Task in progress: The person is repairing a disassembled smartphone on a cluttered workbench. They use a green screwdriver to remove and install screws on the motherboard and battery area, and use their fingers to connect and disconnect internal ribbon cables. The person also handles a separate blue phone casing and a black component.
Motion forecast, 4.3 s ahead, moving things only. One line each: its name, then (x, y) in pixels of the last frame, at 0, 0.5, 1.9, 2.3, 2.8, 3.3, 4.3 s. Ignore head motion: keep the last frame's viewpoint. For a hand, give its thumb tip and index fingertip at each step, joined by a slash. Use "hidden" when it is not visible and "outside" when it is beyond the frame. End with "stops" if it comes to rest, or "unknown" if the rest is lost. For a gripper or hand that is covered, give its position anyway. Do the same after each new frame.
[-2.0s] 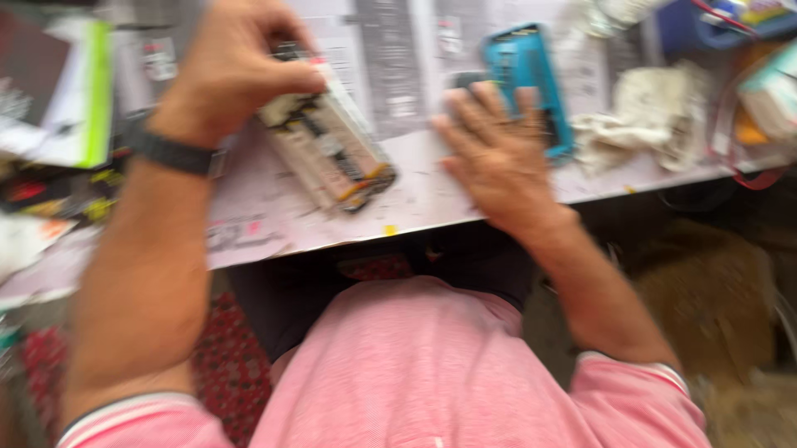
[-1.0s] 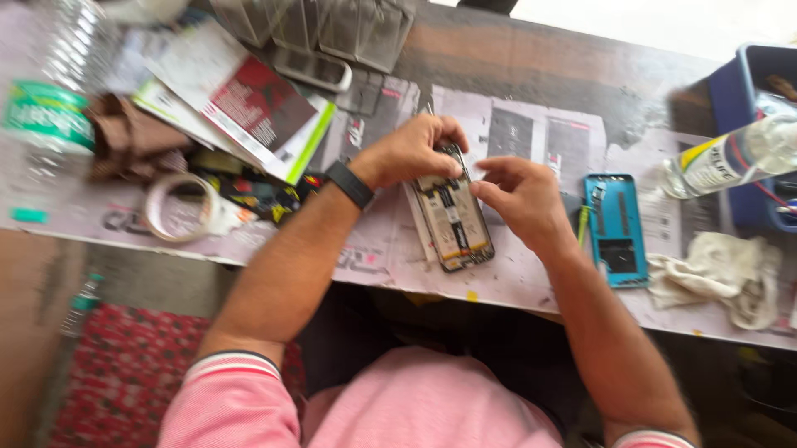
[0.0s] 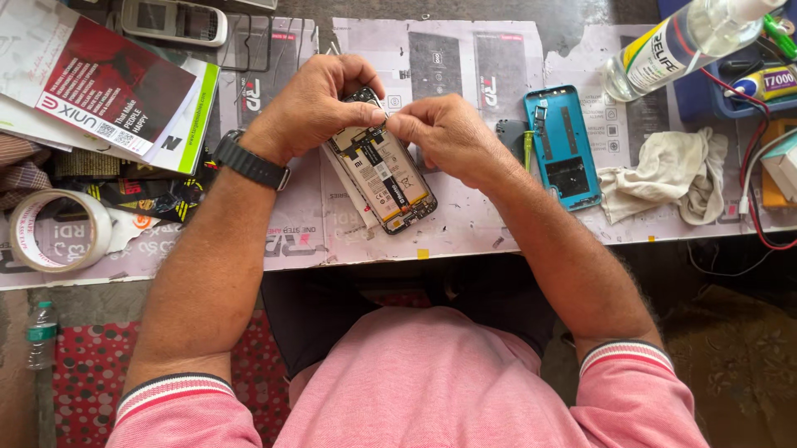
opened smartphone with exposed battery: (382, 164) (393, 172) (390, 166) (386, 157) (392, 167) (404, 153) (378, 157)
left hand: (385, 116)/(385, 100) (396, 118)/(391, 112) (395, 114)/(388, 107) (395, 103)/(388, 97) (398, 111)/(392, 104) (391, 73)/(395, 81) (354, 81)/(352, 82)
right hand: (393, 123)/(394, 127) (398, 134)/(396, 135) (431, 181)/(418, 161) (428, 174)/(413, 154) (384, 200)/(406, 133) (398, 200)/(422, 129) (363, 195)/(401, 148)

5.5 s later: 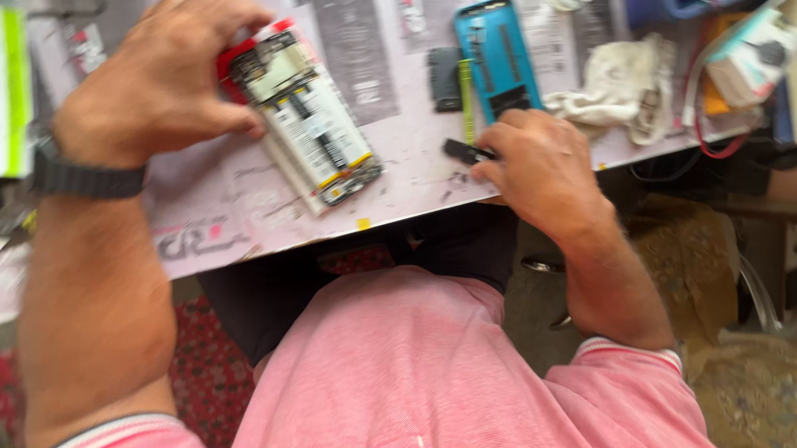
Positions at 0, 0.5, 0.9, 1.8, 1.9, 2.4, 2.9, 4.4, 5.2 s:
opened smartphone with exposed battery: (305, 115) (326, 109) (321, 114) (288, 114) (288, 114) (302, 121) (309, 121) (303, 109) (301, 98)
small black speaker module: (468, 153) (417, 160) (351, 162) (310, 177) (309, 178) (336, 176) (339, 177) (348, 166) (348, 166)
green precision screwdriver: (467, 102) (467, 102) (467, 102) (467, 102) (467, 102) (467, 102) (467, 102) (467, 102) (507, 70)
left hand: (266, 120)/(275, 25) (263, 96)/(242, 61) (268, 71)/(247, 65) (325, 193)/(315, 177) (321, 192)/(314, 177) (334, 207)/(304, 153) (335, 207)/(305, 156) (337, 207)/(334, 177) (340, 201)/(344, 164)
right hand: (472, 171)/(484, 148) (444, 160)/(451, 146) (397, 150)/(394, 138) (362, 181)/(352, 154) (360, 177)/(344, 154) (381, 177)/(366, 150) (379, 183)/(360, 155) (412, 128)/(416, 120) (510, 71)/(507, 48)

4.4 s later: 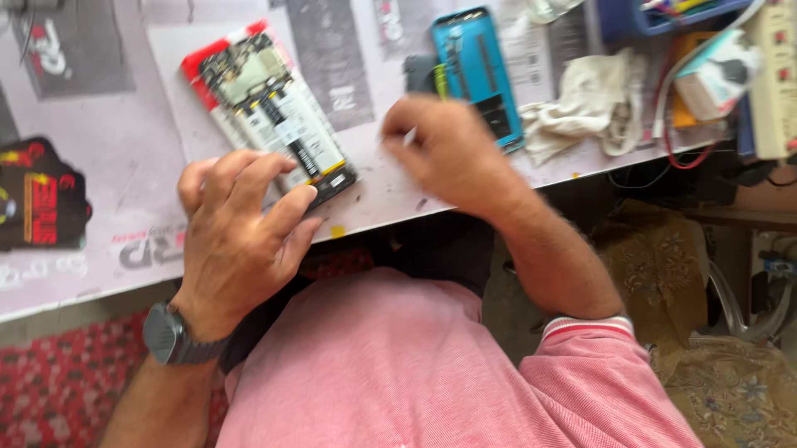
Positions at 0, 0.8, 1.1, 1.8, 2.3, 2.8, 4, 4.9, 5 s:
opened smartphone with exposed battery: (276, 122) (273, 110) (269, 93) (269, 107) (269, 107) (269, 107) (269, 107) (294, 120) (293, 120)
green precision screwdriver: (441, 82) (482, 79) (581, 41) (529, 35) (531, 48) (517, 58) (436, 95) (413, 130) (412, 145)
left hand: (316, 221)/(312, 191) (319, 215)/(321, 177) (330, 225)/(322, 172) (334, 228)/(272, 138) (305, 196)/(271, 148) (407, 150)/(393, 132) (369, 154)/(355, 160) (321, 189)/(295, 150) (322, 189)/(296, 154)
right hand: (389, 138)/(393, 130) (485, 81)/(481, 58) (578, 40)/(590, 17) (523, 40)/outside (530, 42)/outside (530, 49)/outside (436, 97)/(489, 38) (415, 138)/(458, 84) (411, 153)/(453, 103)

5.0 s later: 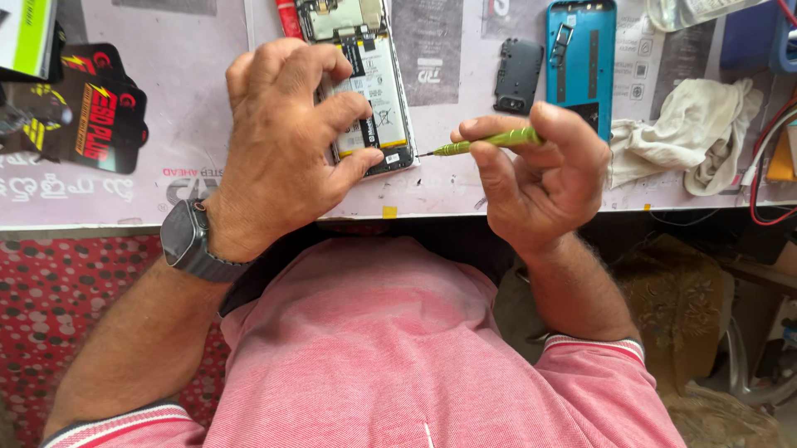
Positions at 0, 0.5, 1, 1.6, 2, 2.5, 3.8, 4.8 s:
opened smartphone with exposed battery: (366, 85) (372, 93) (367, 94) (368, 89) (367, 89) (372, 90) (373, 84) (393, 68)
green precision screwdriver: (486, 142) (470, 152) (462, 151) (425, 167) hidden hidden hidden hidden
right hand: (480, 149)/(545, 109) (463, 161)/(514, 129) (456, 157)/(504, 124) (420, 174)/(437, 153) (435, 170)/(423, 153) (423, 182)/(420, 157) (426, 168)/(422, 137) (428, 184)/(416, 153)

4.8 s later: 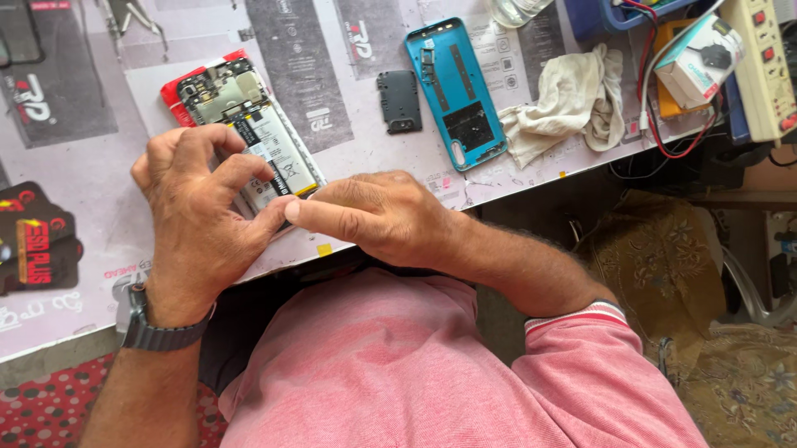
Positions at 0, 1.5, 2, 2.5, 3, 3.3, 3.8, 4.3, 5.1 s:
opened smartphone with exposed battery: (249, 139) (218, 158) (181, 172) stops
green precision screwdriver: hidden (418, 90) (291, 121) (300, 150) (292, 149) (305, 137) (305, 139) (301, 149) (255, 166)
left hand: (294, 206)/(269, 179) (282, 200)/(261, 188) (256, 197)/(234, 191) (220, 222)/(207, 217) (242, 216)/(233, 205) (226, 208)/(221, 193) (237, 219)/(230, 225) (235, 212)/(223, 213) (219, 222)/(133, 196)
right hand: (323, 223)/(289, 203) (410, 90)/(444, 26) (284, 107)/(297, 46) (290, 151)/(303, 97) (283, 151)/(288, 105) (297, 140)/(304, 92) (298, 140)/(310, 97) (290, 152)/(302, 100) (246, 172)/(261, 108)

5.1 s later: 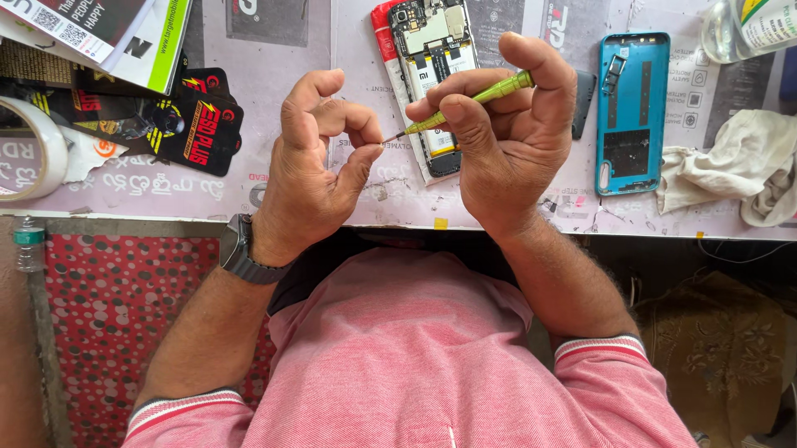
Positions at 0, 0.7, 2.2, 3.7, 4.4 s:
opened smartphone with exposed battery: (438, 82) (438, 82) (438, 82) (464, 76) (461, 78)
green precision screwdriver: (466, 106) (477, 122) (519, 115) (536, 122) (531, 124)
left hand: (381, 145)/(332, 88) (349, 159)/(316, 85) (388, 146)/(377, 89) (453, 152)/(441, 139) (451, 141)/(434, 134)
right hand: (455, 108)/(505, 52) (472, 128)/(545, 68) (502, 123)/(577, 83) (524, 121)/(587, 87) (513, 126)/(576, 97)

